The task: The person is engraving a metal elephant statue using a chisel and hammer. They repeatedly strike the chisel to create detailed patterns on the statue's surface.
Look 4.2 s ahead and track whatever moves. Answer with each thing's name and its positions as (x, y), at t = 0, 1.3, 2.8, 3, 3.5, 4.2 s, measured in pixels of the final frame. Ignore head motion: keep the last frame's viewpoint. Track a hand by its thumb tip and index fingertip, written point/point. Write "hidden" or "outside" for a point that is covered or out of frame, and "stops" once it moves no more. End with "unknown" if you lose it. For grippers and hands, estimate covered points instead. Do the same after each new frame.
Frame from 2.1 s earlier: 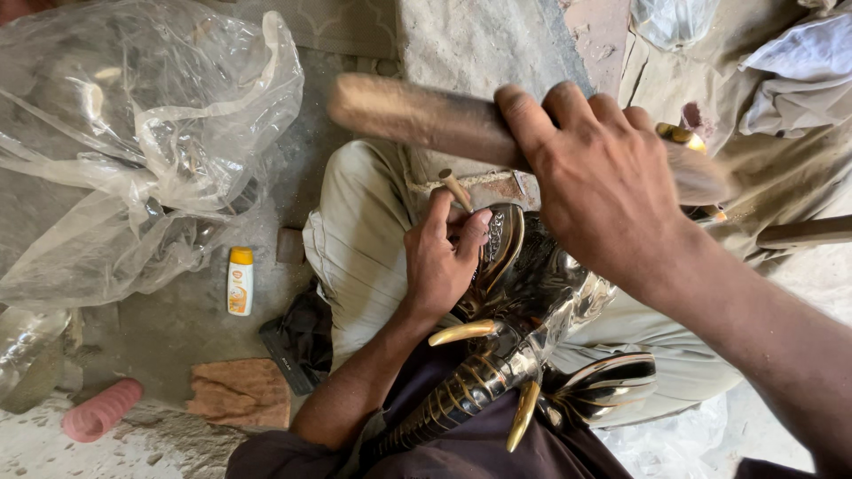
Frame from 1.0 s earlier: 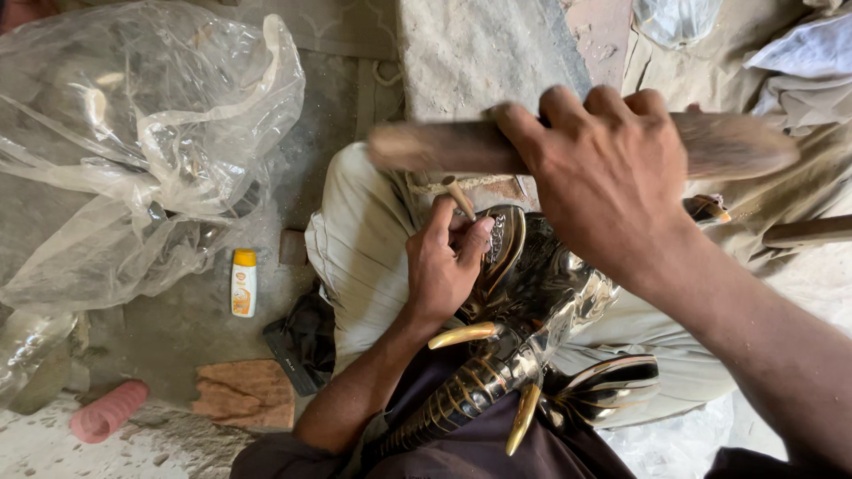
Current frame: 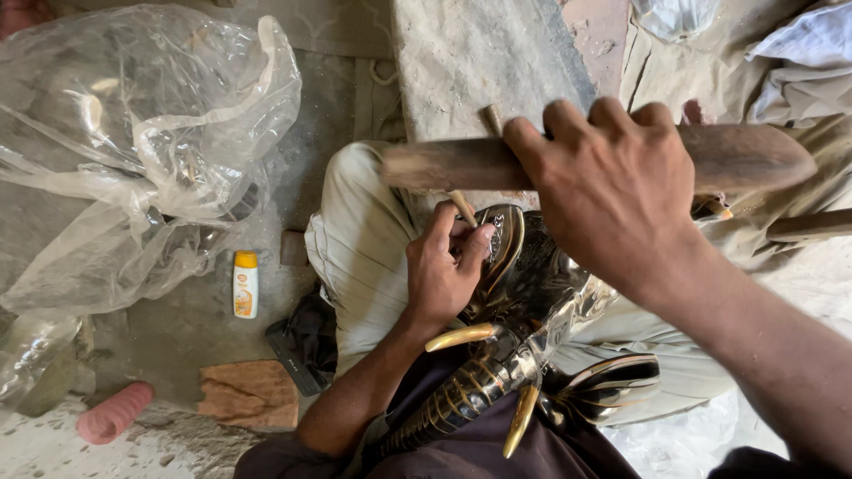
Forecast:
wooden mallet stick: (599, 160) (577, 199) (590, 117) (598, 122) (631, 144) (623, 160)
small engraving chisel: (466, 210) (437, 202) (489, 166) (490, 166) (492, 178) (488, 180)
left hand: (490, 224)/(473, 217) (471, 195)/(458, 183) (506, 191)/(492, 167) (507, 192)/(493, 172) (509, 202)/(493, 181) (507, 206)/(491, 182)
right hand: (548, 158)/(517, 124) (614, 214)/(621, 191) (630, 149)/(618, 109) (636, 153)/(620, 111) (644, 157)/(627, 120) (635, 166)/(625, 136)

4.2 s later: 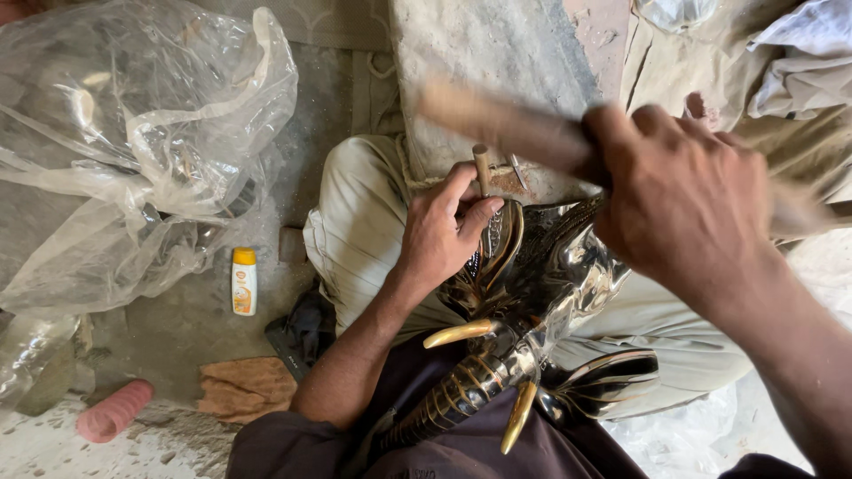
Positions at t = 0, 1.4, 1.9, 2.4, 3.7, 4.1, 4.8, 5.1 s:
wooden mallet stick: (619, 157) (591, 108) (629, 127) (618, 147) (600, 140) (617, 147) (636, 149) (618, 150)
small engraving chisel: (483, 177) (461, 167) (463, 177) (459, 182) (463, 184) (470, 189) stops
left hand: (502, 202)/(487, 179) (490, 187)/(469, 180) (488, 194)/(471, 184) (487, 198)/(472, 194) (490, 202)/(476, 197) (493, 207)/(480, 197) (493, 213)/(481, 200) (495, 214)/(482, 200)
right hand: (630, 163)/(621, 132) (566, 106)/(568, 85) (569, 120)/(565, 87) (568, 140)/(585, 117) (595, 147)/(590, 115) (594, 141)/(591, 111) (607, 143)/(613, 119) (618, 151)/(609, 121)

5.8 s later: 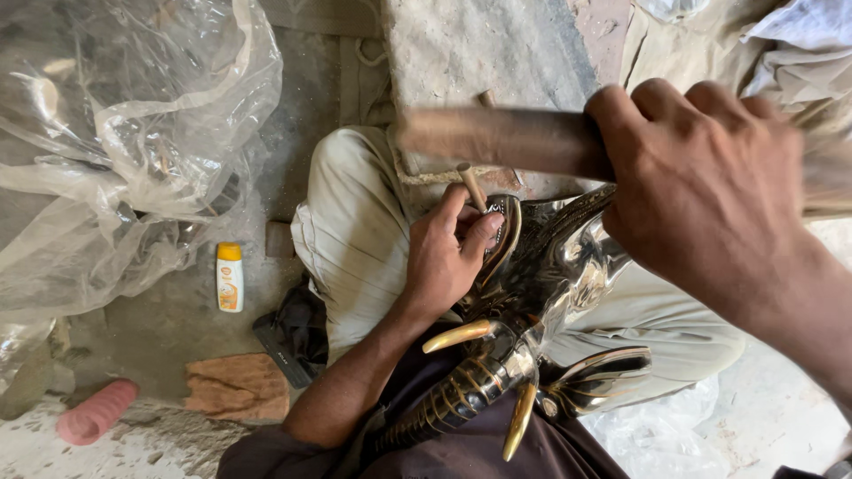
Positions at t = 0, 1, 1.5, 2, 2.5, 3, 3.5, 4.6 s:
wooden mallet stick: (636, 153) (654, 177) (630, 182) (658, 196) (648, 210) (632, 213) (707, 187) (717, 160)
small engraving chisel: (475, 192) (482, 207) (484, 214) (486, 221) (479, 224) (481, 230) (509, 145) (530, 147)
left hand: (499, 217)/(483, 208) (502, 233)/(484, 220) (500, 238)/(485, 220) (496, 245)/(486, 226) (493, 250)/(479, 230) (493, 255)/(482, 234) (516, 180)/(515, 144) (525, 186)/(525, 150)
right hand: (634, 150)/(628, 119) (657, 168)/(654, 155) (653, 185)/(651, 161) (649, 197)/(650, 168) (656, 212)/(654, 180) (639, 212)/(638, 173) (682, 225)/(727, 157) (727, 186)/(743, 129)

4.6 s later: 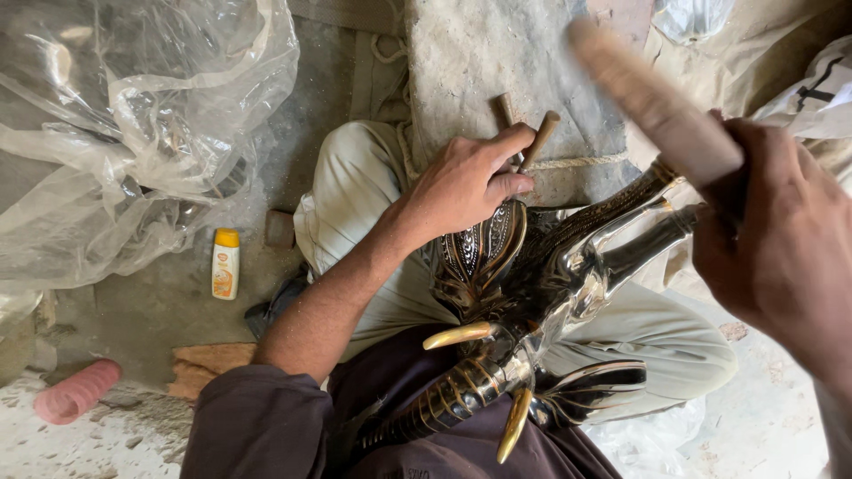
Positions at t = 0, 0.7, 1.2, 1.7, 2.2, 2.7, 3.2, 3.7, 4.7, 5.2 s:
wooden mallet stick: (719, 166) (701, 166) (654, 127) (638, 123) (635, 145) (589, 133) (633, 149) (607, 150) (627, 163) (572, 156)
small engraving chisel: (535, 146) (522, 148) (498, 152) (482, 161) (469, 174) (466, 173) (468, 185) (460, 186) (465, 194) (461, 196)
left hand: (527, 185)/(530, 149) (524, 182)/(520, 150) (509, 183)/(496, 163) (500, 187)/(483, 175) (491, 193)/(473, 182) (490, 195)/(472, 189) (487, 201)/(473, 190) (488, 205)/(470, 199) (486, 207)/(472, 201) (485, 212)/(470, 214)
right hand: (727, 193)/(746, 137) (713, 188)/(716, 137) (671, 146)/(678, 114) (652, 130)/(637, 98) (614, 135)/(607, 106) (606, 143)/(590, 105) (588, 145)/(568, 103) (574, 151)/(574, 122) (570, 142)/(551, 96) (575, 155)/(559, 121)

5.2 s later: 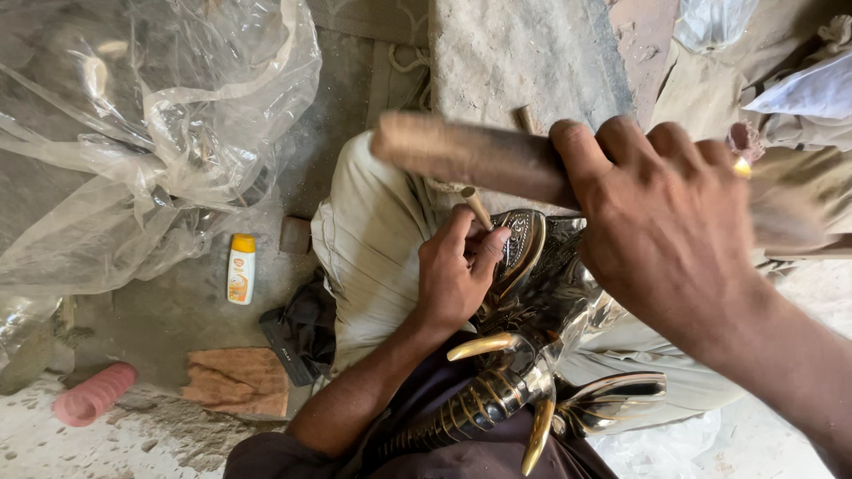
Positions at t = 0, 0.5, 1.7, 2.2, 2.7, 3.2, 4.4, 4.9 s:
wooden mallet stick: (599, 180) (651, 194) (654, 240) (679, 401) (637, 420) (632, 428) (838, 446) (821, 421)
small engraving chisel: (481, 213) (480, 221) (496, 244) (445, 309) (524, 389) (527, 419) (607, 291) (602, 297)
metal elephant statue: (559, 301) (559, 301) (559, 301) (568, 343) (575, 369) (579, 390) (565, 370) (565, 370)
left hand: (506, 230)/(490, 231) (506, 233)/(489, 236) (508, 257)/(497, 247) (462, 348)/(460, 332) (522, 429)/(522, 408) (528, 449)/(526, 420) (625, 321)/(609, 275) (616, 323)/(608, 287)
right hand: (603, 179)/(587, 144) (609, 190)/(589, 156) (658, 238)/(632, 187) (635, 436)/(661, 389) (587, 426)/(607, 407) (580, 435)/(602, 425) (812, 446)/outside (843, 456)/outside

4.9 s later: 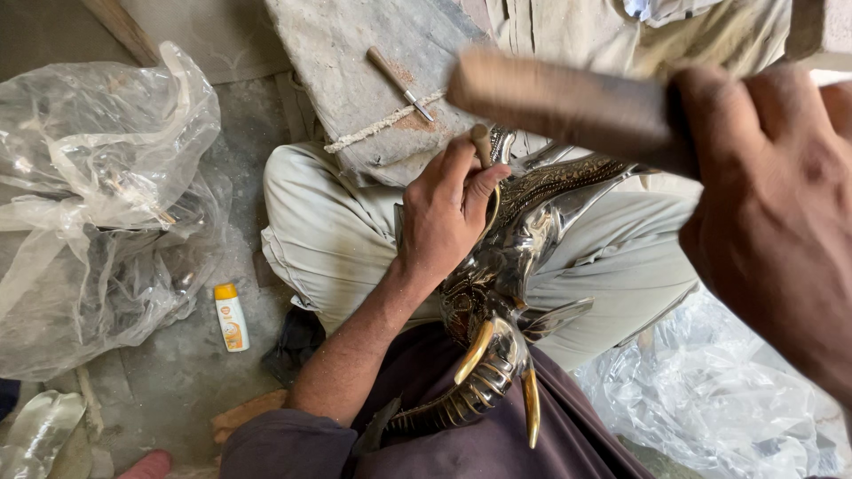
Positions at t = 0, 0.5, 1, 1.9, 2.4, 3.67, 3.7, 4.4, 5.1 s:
wooden mallet stick: (679, 130) (683, 145) (695, 159) (688, 161) (688, 145) (686, 170) (687, 172) (709, 176) (688, 188)
small engraving chisel: (485, 154) (492, 162) (506, 164) (509, 173) (499, 167) (514, 178) (513, 182) (513, 177) (521, 198)
left hand: (505, 168)/(489, 146) (514, 179)/(494, 167) (519, 182)/(506, 155) (518, 181)/(513, 150) (518, 186)/(505, 155) (522, 199)/(518, 164) (522, 199)/(517, 165) (521, 207)/(516, 177) (513, 218)/(521, 183)
right hand: (723, 151)/(707, 84) (720, 153)/(713, 98) (728, 179)/(712, 108) (713, 174)/(699, 111) (707, 173)/(699, 104) (712, 183)/(693, 138) (713, 181)/(693, 137) (707, 194)/(690, 150) (695, 197)/(689, 149)

